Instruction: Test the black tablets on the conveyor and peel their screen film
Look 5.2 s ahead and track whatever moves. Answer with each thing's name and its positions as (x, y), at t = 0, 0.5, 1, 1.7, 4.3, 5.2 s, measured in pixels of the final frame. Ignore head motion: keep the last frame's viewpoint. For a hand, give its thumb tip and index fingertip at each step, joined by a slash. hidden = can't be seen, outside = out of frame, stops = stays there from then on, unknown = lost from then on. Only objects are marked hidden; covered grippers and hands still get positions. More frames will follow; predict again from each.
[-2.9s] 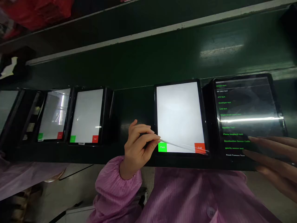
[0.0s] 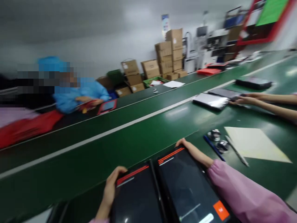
black tablet: (137, 197) outside stops
clear screen film: (137, 197) outside stops
left hand: (120, 170)/(123, 175) outside/(113, 222) outside outside (134, 189)/(137, 175) outside/(116, 202)
right hand: (181, 138)/(175, 148) (203, 213)/(196, 206) outside outside/(189, 221) (185, 147)/(177, 140) (200, 169)/(195, 157)

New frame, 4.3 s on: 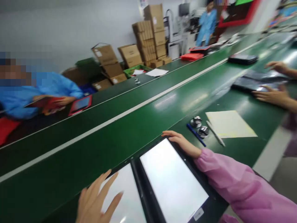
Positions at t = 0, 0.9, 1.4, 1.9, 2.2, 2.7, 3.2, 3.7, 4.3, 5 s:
black tablet: (123, 197) (123, 197) (111, 169) (102, 146) (144, 125) stops
black tablet: (173, 180) (173, 180) (177, 187) (144, 126) stops
clear screen film: (123, 197) (123, 197) (111, 169) (102, 146) (144, 125) stops
clear screen film: hidden hidden hidden (167, 182) (167, 182) (167, 182) (161, 162) (159, 149) (148, 142) (168, 180)
left hand: (114, 195)/(117, 179) outside/(94, 214) unknown
right hand: (167, 141)/(160, 134) (182, 160)/(178, 148) (200, 183)/(191, 170) (154, 120)/(152, 117) (156, 126)/(154, 125) outside (189, 178)/(185, 182) (200, 205)/(194, 178) outside/(196, 217) (160, 181)/(173, 185)

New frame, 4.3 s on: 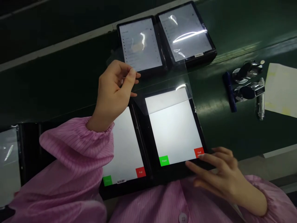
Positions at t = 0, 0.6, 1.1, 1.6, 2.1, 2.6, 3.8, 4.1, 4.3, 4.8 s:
clear screen film: (160, 77) (174, 129) (183, 172) (187, 193) (186, 187) (176, 126) stops
clear screen film: (124, 146) (124, 146) (124, 146) (124, 146) (124, 146) (124, 146) (127, 107) (125, 106) (100, 105) (116, 141)
left hand: (141, 69)/(135, 73) (137, 191)/(133, 161) unknown
right hand: (197, 174)/(191, 163) (165, 128)/(177, 134) (221, 194)/(195, 179) (208, 193)/(200, 185) (210, 190)/(199, 183) (163, 119)/(156, 107) (152, 172)/(144, 162) (151, 135)/(143, 127) (140, 126)/(131, 112) (107, 150)/(122, 152)

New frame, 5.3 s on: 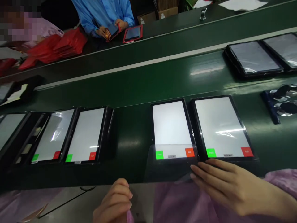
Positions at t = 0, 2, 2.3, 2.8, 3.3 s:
clear screen film: (171, 170) (170, 126) (172, 128) stops
left hand: outside/(132, 205) (155, 122)/(155, 109) (150, 114)/(153, 107) (148, 159)/(149, 144) (156, 155)/(160, 146)
right hand: (210, 185)/(192, 177) (187, 145)/(184, 147) (189, 108)/(185, 103) (231, 150)/(221, 143) (226, 154)/(217, 149)

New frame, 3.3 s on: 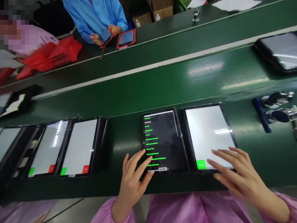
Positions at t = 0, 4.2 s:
left hand: (148, 168)/(152, 158) (150, 159)/(142, 140)

